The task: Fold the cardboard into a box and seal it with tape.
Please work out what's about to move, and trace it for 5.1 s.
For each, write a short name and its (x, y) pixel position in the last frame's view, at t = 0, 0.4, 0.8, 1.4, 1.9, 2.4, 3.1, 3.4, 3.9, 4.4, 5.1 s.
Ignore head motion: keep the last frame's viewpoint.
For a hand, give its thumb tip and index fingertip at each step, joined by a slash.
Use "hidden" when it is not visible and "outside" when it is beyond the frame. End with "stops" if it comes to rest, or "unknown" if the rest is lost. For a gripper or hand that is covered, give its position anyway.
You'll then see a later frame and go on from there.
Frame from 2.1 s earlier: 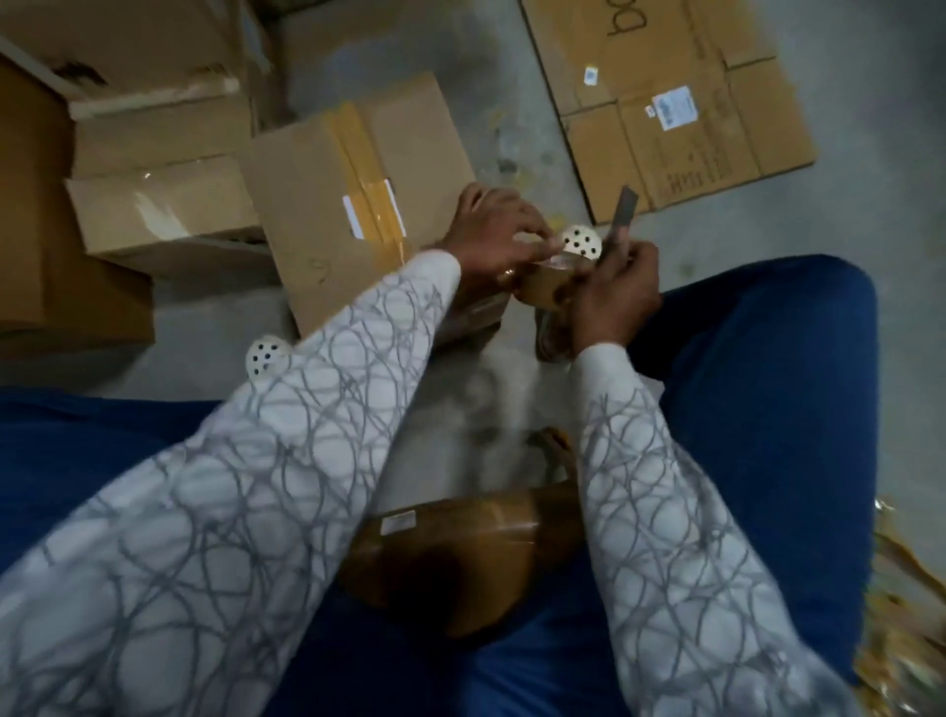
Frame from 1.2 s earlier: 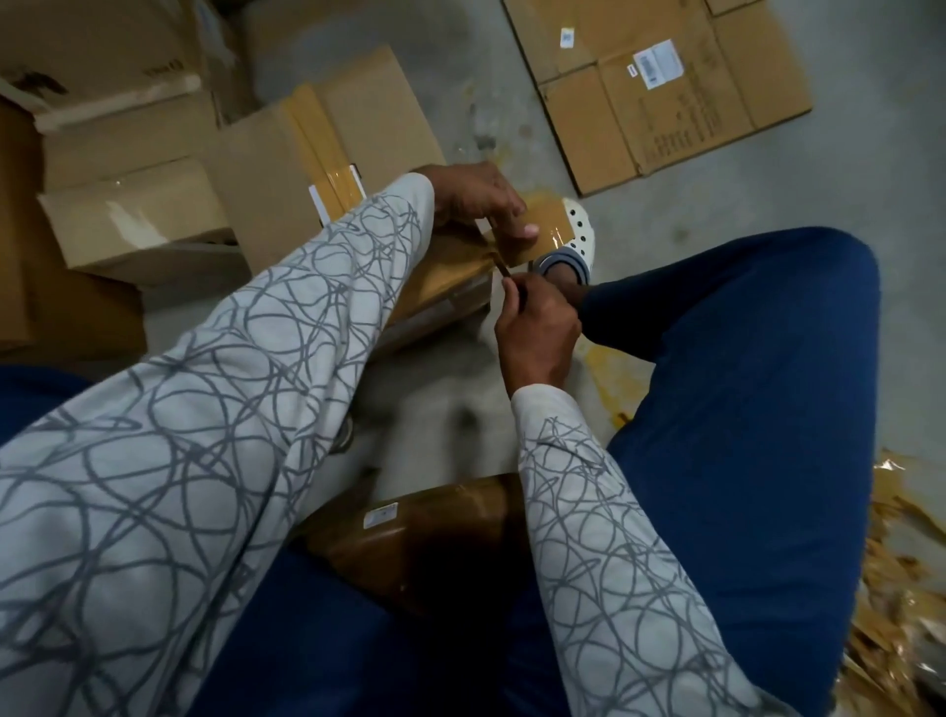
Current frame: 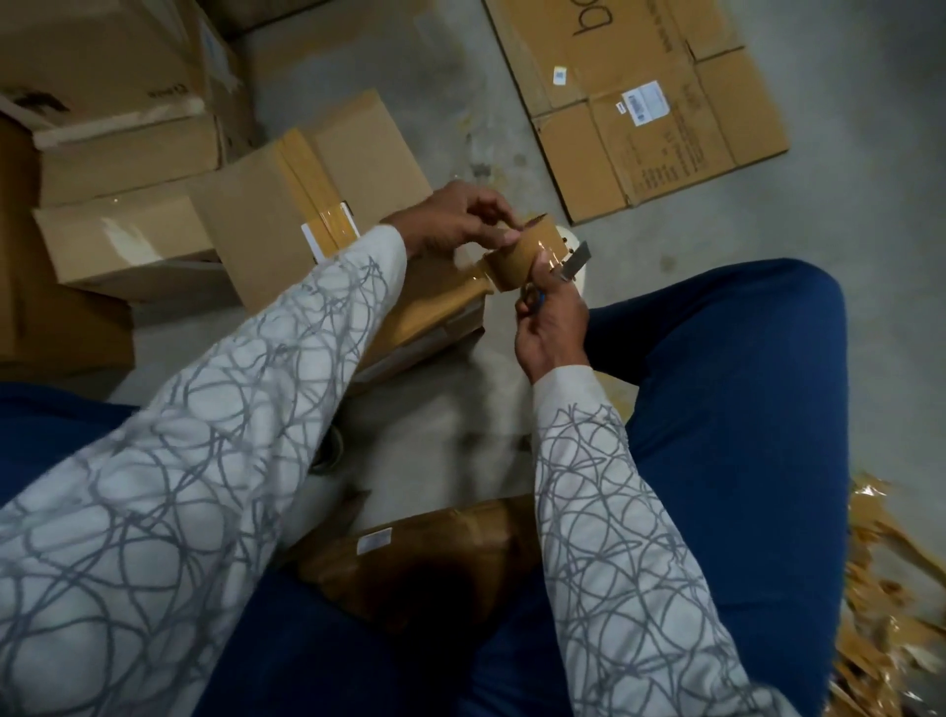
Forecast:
brown packing tape roll: (526, 251) (538, 253) (540, 247) (540, 234) (561, 232) (538, 207) (479, 251) (474, 260) (476, 274) (460, 290) (437, 286)
small blue-handled knife: (562, 272) (577, 283) (577, 283) (578, 263) (599, 267) (588, 286) (551, 354) (545, 350) (550, 358) (531, 351) (516, 348)
left hand: (511, 240)/(511, 233) (495, 264)/(491, 259) (493, 263)/(490, 254) (495, 261)/(498, 255) (534, 246)/(519, 237) (479, 229)/(472, 206) (414, 300)/(401, 280) (407, 284)/(410, 289) (430, 310)/(413, 314) (409, 287)/(342, 248) (376, 312)/(365, 303)
right hand: (534, 259)/(541, 258) (531, 258)/(544, 264) (540, 263)/(552, 268) (533, 241)/(551, 249) (554, 250)/(567, 252) (546, 242)/(556, 237) (517, 281)/(496, 313) (491, 307)/(501, 309) (493, 291)/(494, 325) (471, 304)/(476, 319) (444, 315)/(450, 328)

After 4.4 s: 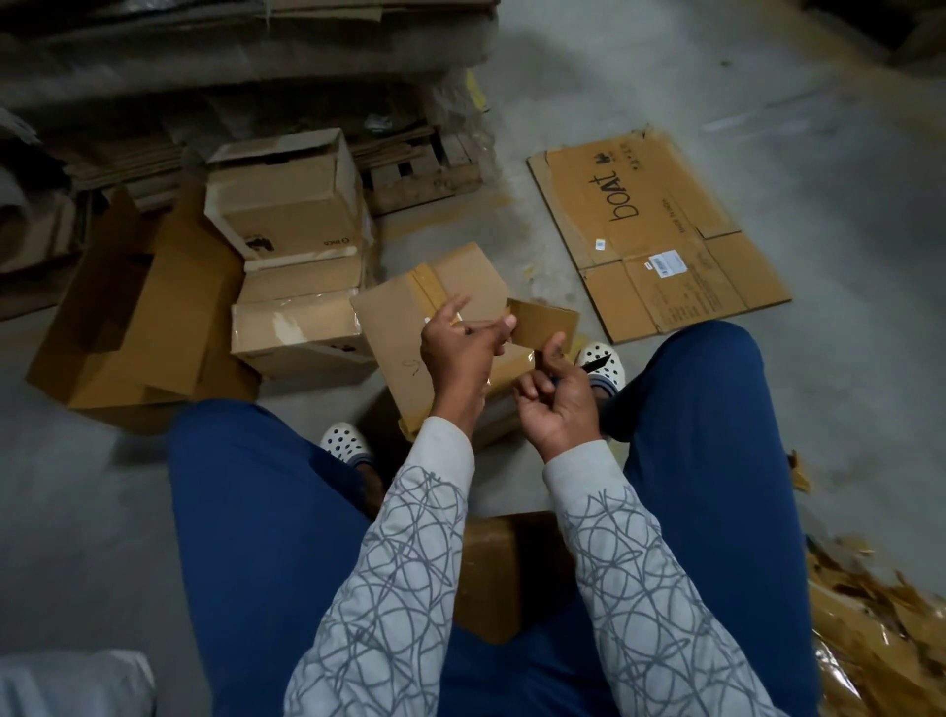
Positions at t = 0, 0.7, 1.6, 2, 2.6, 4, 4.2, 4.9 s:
brown packing tape roll: (541, 327) (525, 329) (428, 330) (397, 266) (443, 229) (461, 230) (485, 221) (509, 258)
small blue-handled knife: (585, 368) (574, 372) (466, 313) (424, 250) hidden hidden hidden hidden
left hand: (512, 321)/(472, 301) (488, 338)/(484, 329) (388, 326)/(383, 316) (373, 282)/(370, 280) (341, 292)/(337, 295) (366, 290)/(377, 290) (368, 290)/(380, 287) (452, 240)/(456, 257)
right hand: (547, 338)/(551, 344) (527, 348)/(531, 357) (437, 340)/(454, 338) (388, 264)/(417, 275) (417, 226)/(436, 209) (464, 240)/(460, 211) (481, 232)/(481, 208) (510, 252)/(500, 245)

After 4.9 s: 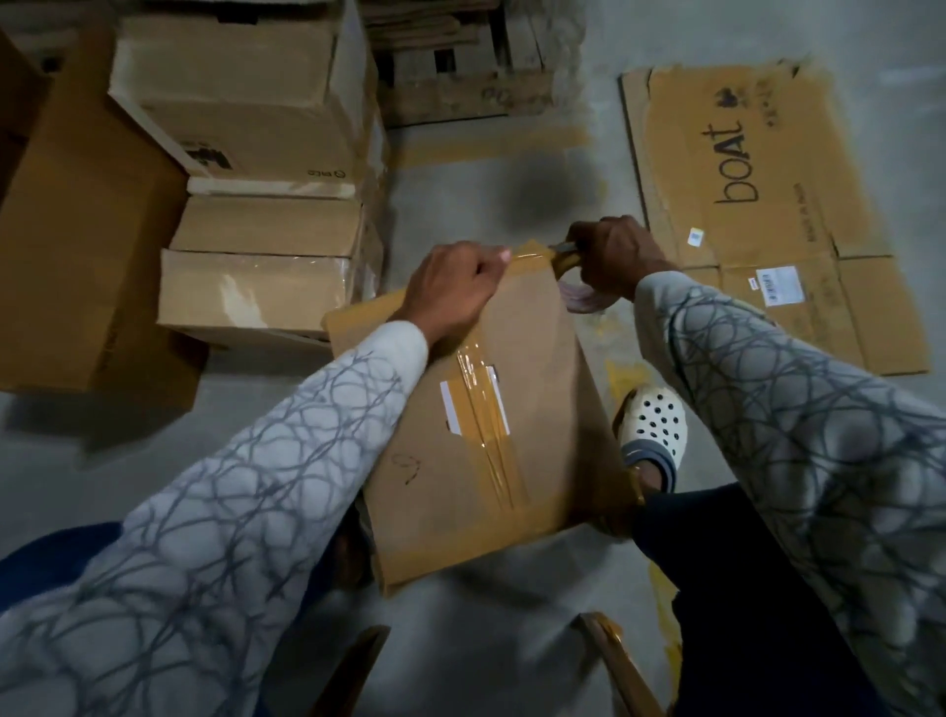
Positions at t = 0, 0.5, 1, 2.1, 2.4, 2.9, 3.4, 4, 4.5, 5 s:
brown packing tape roll: (585, 276) (610, 283) (653, 296) (640, 275) (624, 259) (656, 258) (647, 260) (662, 248) (596, 252) (589, 248)
small blue-handled knife: hidden hidden hidden hidden hidden (709, 192) (727, 237) (740, 203) (689, 213) (686, 214)
left hand: (509, 253)/(507, 276) (545, 250)/(551, 250) (628, 254)/(634, 268) (617, 255)/(621, 258) (616, 253)/(628, 251) (616, 244)/(622, 246) (618, 256)/(602, 261) (594, 260)/(588, 268) (392, 293)/(390, 299) (474, 291)/(471, 271)
right hand: (591, 270)/(576, 250) (606, 272)/(603, 254) (645, 306)/(657, 293) (633, 258)/(643, 258) (624, 263)/(638, 258) (681, 181)/(674, 234) (643, 258)/(665, 249) (665, 244)/(701, 229) (595, 239)/(647, 232) (596, 238)/(617, 223)

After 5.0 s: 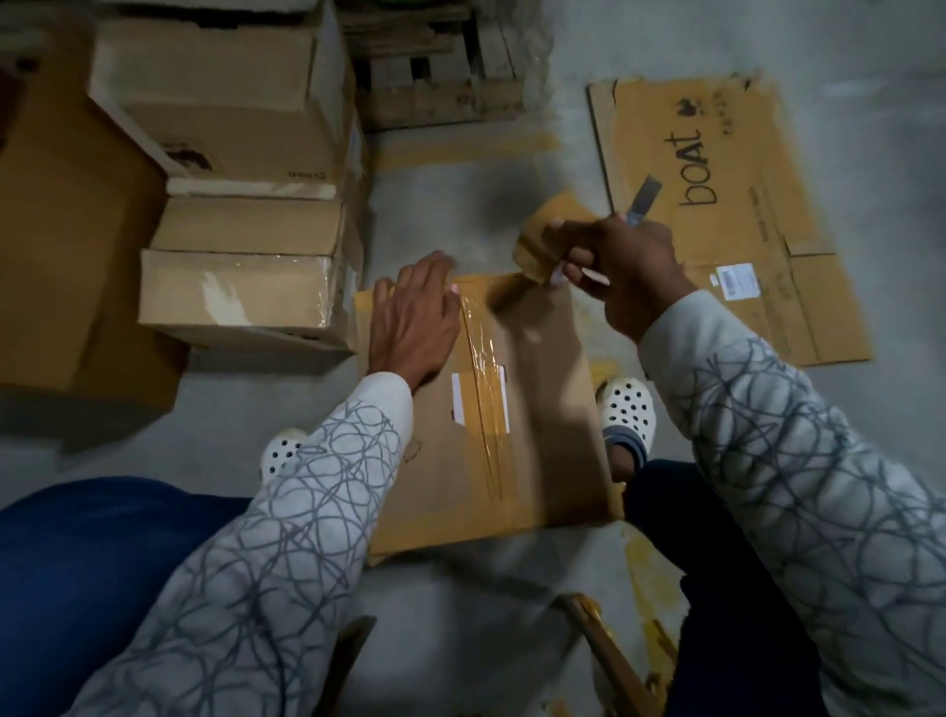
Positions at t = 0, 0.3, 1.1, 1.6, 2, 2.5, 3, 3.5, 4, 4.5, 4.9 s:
brown packing tape roll: (554, 239) (575, 309) (542, 390) (554, 394) stops
small blue-handled knife: (639, 208) (676, 282) (550, 335) (456, 433) (466, 463) (497, 495) (488, 477) (468, 441) (461, 435) (470, 471) (470, 471)
left hand: (452, 283)/(449, 265) (462, 277)/(443, 302) (484, 379)/(449, 321) (428, 445)/(395, 390) (398, 462)/(366, 422) (396, 490)/(369, 472) (347, 483)/(368, 480) (407, 441)/(391, 392) (409, 440)/(396, 391) (419, 459)/(389, 409) (421, 466)/(384, 418)
right hand: (561, 231)/(580, 218) (580, 288)/(612, 282) (532, 379)/(553, 353) (458, 451)/(484, 399) (462, 467)/(479, 415) (504, 499)/(517, 439) (496, 489)/(511, 424) (472, 459)/(487, 438) (460, 464)/(472, 429) (526, 482)/(552, 468) (559, 466)/(606, 436)

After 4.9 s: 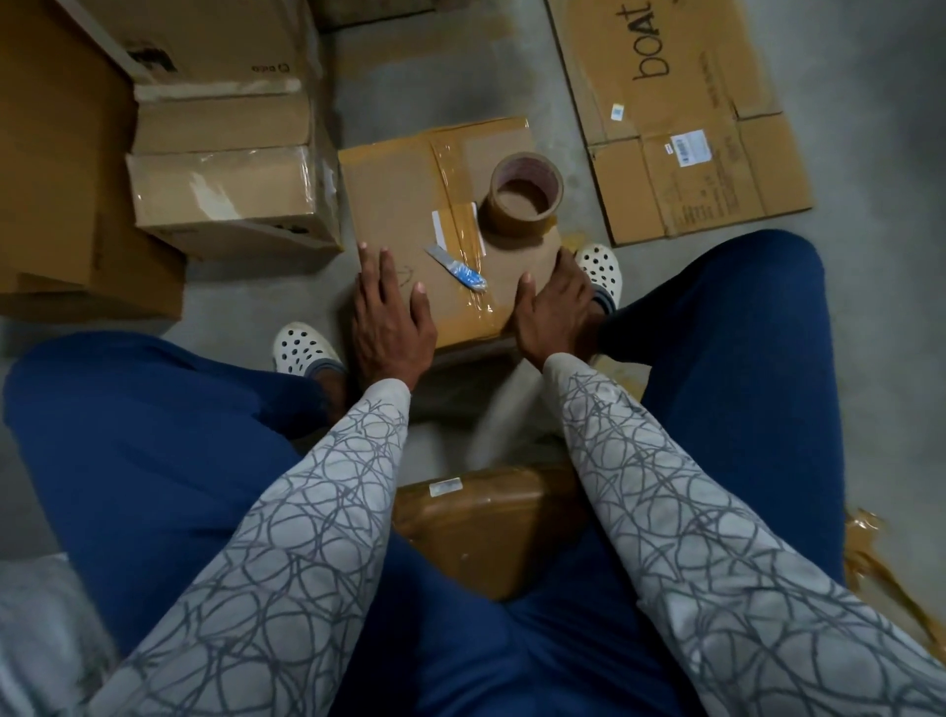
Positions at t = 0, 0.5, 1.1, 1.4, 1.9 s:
taped cardboard box: (457, 237) (457, 237) (447, 231) (424, 164) (372, 114)
left hand: (417, 284)/(381, 251) (481, 291)/(457, 244) (371, 262)/(358, 279) (344, 188)/(327, 197) (307, 149)/(272, 122)
right hand: (532, 276)/(569, 251) (506, 263)/(534, 199) (496, 254)/(535, 240) (469, 193)/(515, 176) (410, 156)/(460, 127)

